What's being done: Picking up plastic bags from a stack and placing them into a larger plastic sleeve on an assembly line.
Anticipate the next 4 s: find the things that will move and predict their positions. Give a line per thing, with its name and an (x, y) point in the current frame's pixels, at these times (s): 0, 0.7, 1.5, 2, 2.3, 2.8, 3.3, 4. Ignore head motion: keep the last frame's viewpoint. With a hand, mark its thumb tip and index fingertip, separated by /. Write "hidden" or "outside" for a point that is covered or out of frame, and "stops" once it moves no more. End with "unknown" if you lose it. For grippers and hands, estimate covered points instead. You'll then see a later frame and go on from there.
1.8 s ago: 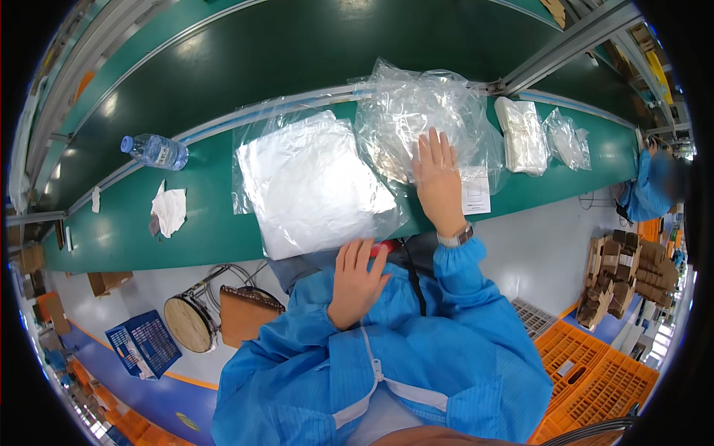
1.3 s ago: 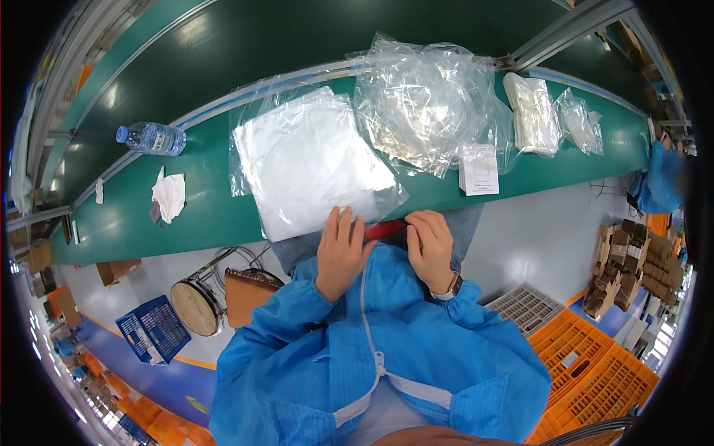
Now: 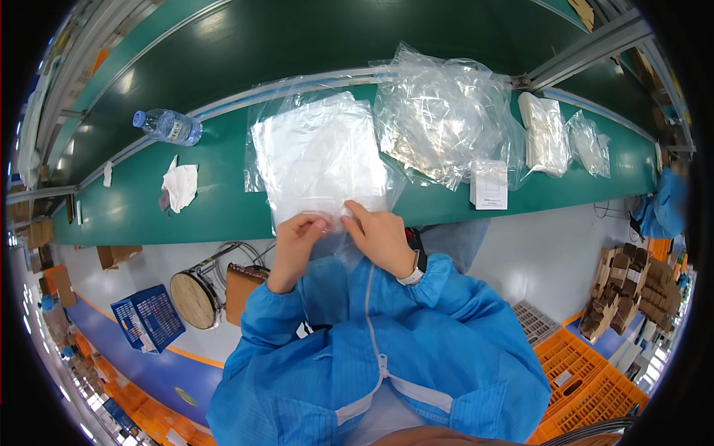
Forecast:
clear plastic bag: (329, 190) (308, 195) (320, 180) (301, 165) (336, 175) (353, 198) (369, 179) (448, 117)
left hand: (320, 224)/(327, 220) (335, 207)/(322, 206) (349, 214)/(335, 216) (318, 184)/(312, 178) (365, 211)/(365, 202) (416, 260)/(419, 251) (414, 252)/(417, 241) (397, 248)/(398, 224)
right hand: (344, 220)/(348, 204) (342, 200)/(344, 176) (354, 192)/(351, 192) (374, 206)/(379, 211) (351, 222)/(337, 204) (336, 190)/(311, 163) (328, 203)/(326, 158) (415, 109)/(437, 81)

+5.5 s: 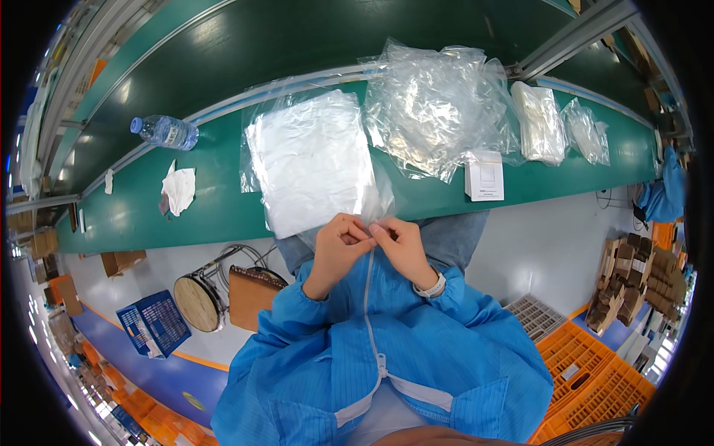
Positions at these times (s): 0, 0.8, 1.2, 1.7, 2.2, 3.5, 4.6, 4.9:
clear plastic bag: (329, 173) (289, 176) (342, 190) (347, 164) (476, 133) (441, 105) stops
left hand: (369, 238)/(363, 237) (323, 210)/(322, 206) (382, 244)/(387, 238) (359, 232)/(350, 221) (349, 210)/(328, 181) (335, 221)/(335, 216) (345, 223)/(343, 221) (297, 192)/(298, 196)
right hand: (372, 230)/(373, 229) (382, 232)/(384, 219) (315, 216)/(296, 190) (314, 189)/(316, 130) (481, 163)/(478, 57) (368, 235)/(364, 222) (360, 226)/(364, 224) (373, 220)/(379, 218)

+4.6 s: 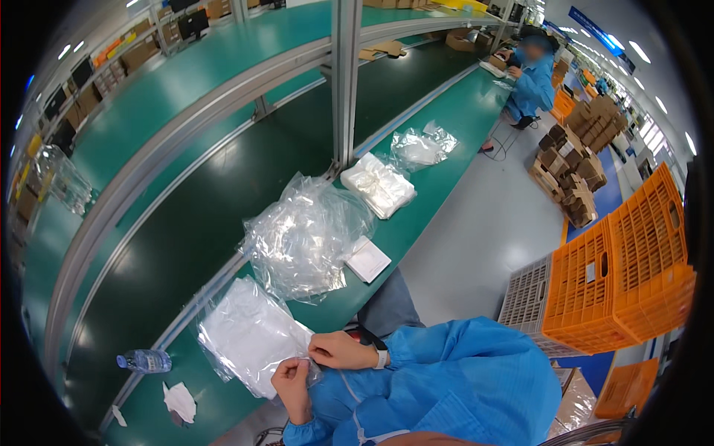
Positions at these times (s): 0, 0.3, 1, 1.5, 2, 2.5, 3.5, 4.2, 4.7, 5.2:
clear plastic bag: (257, 337) (249, 330) (248, 334) (248, 336) (243, 325) (262, 325) (265, 305) (303, 248) (305, 240) (305, 240)
left hand: (303, 361)/(302, 361) (255, 361)/(258, 364) (283, 335)/(278, 333) (240, 342)/(238, 337) (283, 338)/(282, 333) (329, 339)/(329, 330) (323, 337)/(324, 328) (302, 361)/(283, 346) (284, 360)/(281, 357) (283, 360)/(279, 357)
right hand: (312, 356)/(314, 353) (319, 346)/(322, 342) (277, 336)/(283, 331) (290, 325)/(305, 326) (273, 335)/(258, 328) (260, 328)/(253, 306) (247, 345)/(223, 294) (282, 271)/(272, 243) (326, 329)/(315, 313) (286, 359)/(293, 357)

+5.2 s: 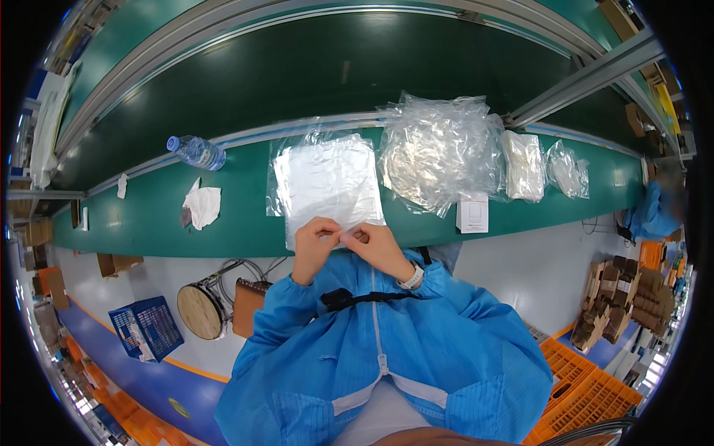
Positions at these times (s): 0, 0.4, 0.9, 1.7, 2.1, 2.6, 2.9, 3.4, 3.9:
clear plastic bag: (328, 190) (329, 193) (328, 193) (329, 192) (329, 199) (321, 229) (345, 226) (381, 185) (446, 150)
left hand: (339, 233)/(337, 228) (344, 236)/(334, 234) (326, 226)/(319, 225) (324, 222)/(327, 218) (349, 236)/(352, 231) (387, 239)/(391, 235) (412, 270)/(418, 267) (424, 270)/(434, 263) (368, 237)/(374, 223)
right hand: (346, 237)/(350, 237) (342, 246)/(356, 250) (349, 228)/(354, 229) (333, 240)/(329, 228) (329, 227)/(324, 200) (321, 250)/(307, 230) (320, 229)/(312, 205) (331, 205)/(345, 151) (418, 140)/(439, 123)

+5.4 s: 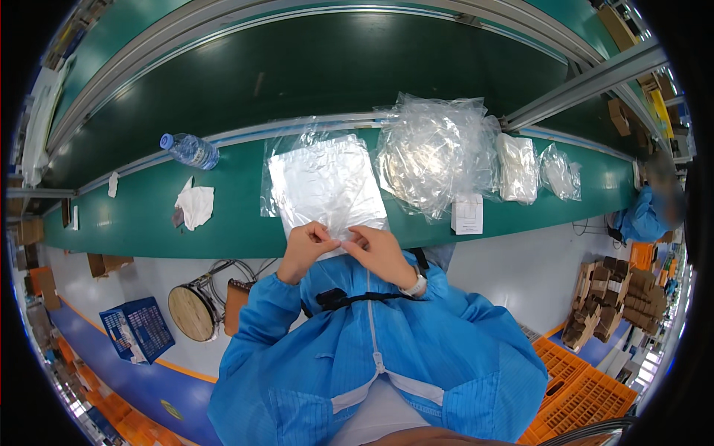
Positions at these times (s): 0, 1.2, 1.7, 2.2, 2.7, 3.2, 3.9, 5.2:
clear plastic bag: (328, 194) (331, 203) (365, 205) (440, 153) stops
left hand: (337, 244)/(327, 242) (358, 255)/(366, 248) (403, 275)/(415, 268) (401, 263)/(415, 249) (351, 261)/(353, 235) (336, 258)/(341, 245) (334, 248)/(332, 244) (345, 242)/(348, 236)
right hand: (348, 243)/(351, 234) (318, 234)/(299, 214) (327, 221)/(325, 178) (414, 144)/(433, 121) (438, 192)/(441, 169) (421, 241)/(432, 221) (407, 236)/(414, 222) (332, 248)/(321, 234)

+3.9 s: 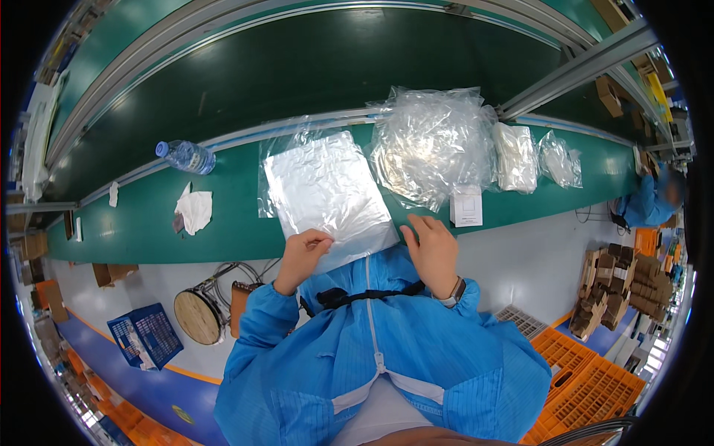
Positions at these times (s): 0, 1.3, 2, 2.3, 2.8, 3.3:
clear plastic bag: (330, 203) (327, 200) (351, 183) (373, 177) (352, 187) (350, 170)
left hand: (333, 246)/(331, 243) (343, 240)/(346, 234) (388, 244)/(401, 234) (376, 269)/(390, 251) (332, 240)/(329, 207) (312, 212)/(290, 186)
right hand: (405, 231)/(411, 217) (331, 247)/(319, 233) (332, 193)/(316, 165) (342, 184)/(345, 146) (331, 194)/(335, 160) (325, 177)/(328, 145)

